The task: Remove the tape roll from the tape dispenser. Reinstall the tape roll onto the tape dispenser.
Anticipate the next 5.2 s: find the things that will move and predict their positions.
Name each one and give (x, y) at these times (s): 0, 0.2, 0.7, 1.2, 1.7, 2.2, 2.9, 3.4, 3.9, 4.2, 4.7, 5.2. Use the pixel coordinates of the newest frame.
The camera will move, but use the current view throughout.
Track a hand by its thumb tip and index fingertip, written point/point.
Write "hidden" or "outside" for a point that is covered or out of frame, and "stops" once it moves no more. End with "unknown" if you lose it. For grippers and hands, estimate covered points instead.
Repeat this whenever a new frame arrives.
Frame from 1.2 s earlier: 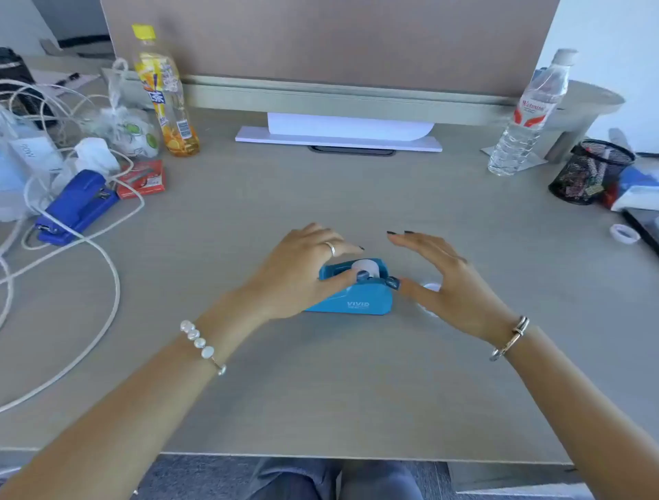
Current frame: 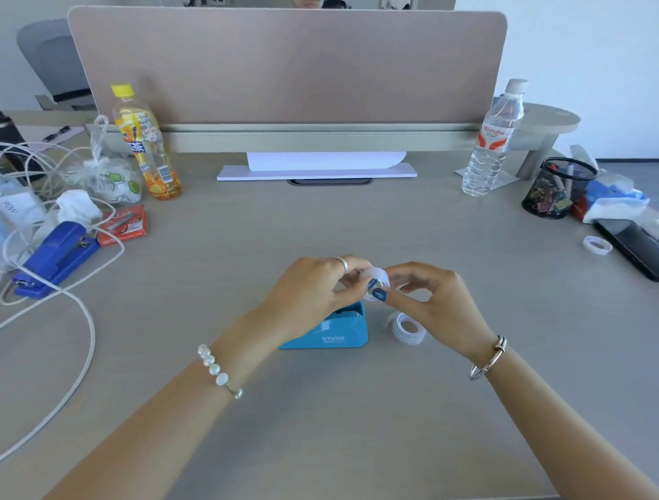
white tape roll: (375, 282) (385, 293) (429, 315) (423, 328) (390, 294) (392, 302) stops
clear tape roll: (409, 327) (409, 327) (409, 327) (409, 327) (409, 327) (409, 327) (411, 327) (421, 331) (410, 313) (362, 286) (339, 286) (339, 299)
small beige tape spindle: hidden hidden hidden (449, 322) (453, 322) (439, 314) (417, 319) (423, 329) (414, 315) (362, 287) (337, 293) (337, 307)
left hand: (369, 278)/(379, 273) (384, 291)/(384, 283) (421, 313)/(426, 309) (419, 314)/(446, 308) (390, 281)/(402, 277) (405, 313)/(404, 290) (413, 337)/(400, 304) (414, 342)/(405, 301) (402, 307)/(398, 296) (358, 286)/(359, 270) (333, 298)/(336, 271) (322, 305)/(332, 288)
right hand: (377, 291)/(376, 282) (390, 302)/(389, 294) (432, 325)/(433, 315) (455, 321)/(460, 320) (456, 327)/(459, 313) (440, 321)/(440, 306) (419, 326)/(410, 316) (423, 345)/(418, 325) (414, 331)/(407, 305) (359, 300)/(353, 275) (345, 295)/(343, 275) (345, 307)/(339, 288)

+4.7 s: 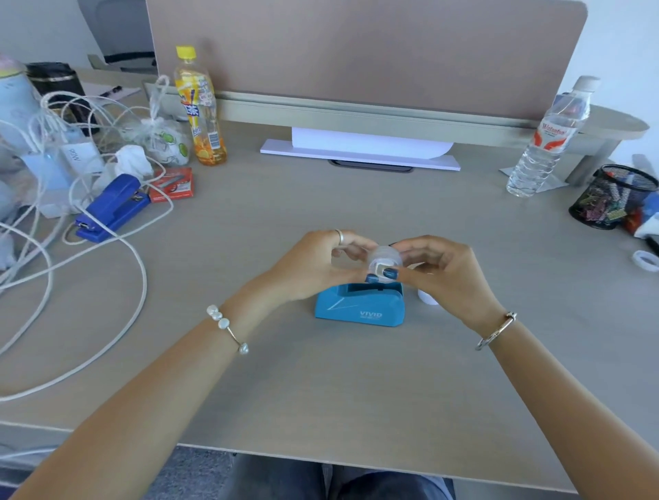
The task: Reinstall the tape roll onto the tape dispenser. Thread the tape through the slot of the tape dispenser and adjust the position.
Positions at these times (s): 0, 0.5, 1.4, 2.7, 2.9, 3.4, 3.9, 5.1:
blue tape dispenser: (360, 304) (360, 304) (360, 304) (360, 304) (360, 304) (359, 300) (359, 299) (365, 263)
clear tape roll: (384, 264) (382, 277) (377, 281) (377, 281) (377, 281) (377, 281) (377, 280) (380, 243)
small beige tape spindle: (382, 270) (380, 284) hidden hidden hidden hidden hidden hidden
left hand: (378, 275)/(383, 250) (365, 280)/(377, 265) (357, 276)/(355, 243) (315, 273)/(329, 269) (337, 265)/(346, 267) (335, 270)/(346, 267) (339, 268)/(344, 267) (350, 264)/(350, 232)
right hand: (389, 273)/(390, 253) (388, 285)/(386, 265) (383, 292)/(379, 269) (381, 293)/(378, 271) (381, 294)/(378, 270) (384, 304)/(380, 266) (384, 306)/(380, 267) (382, 277)/(384, 234)

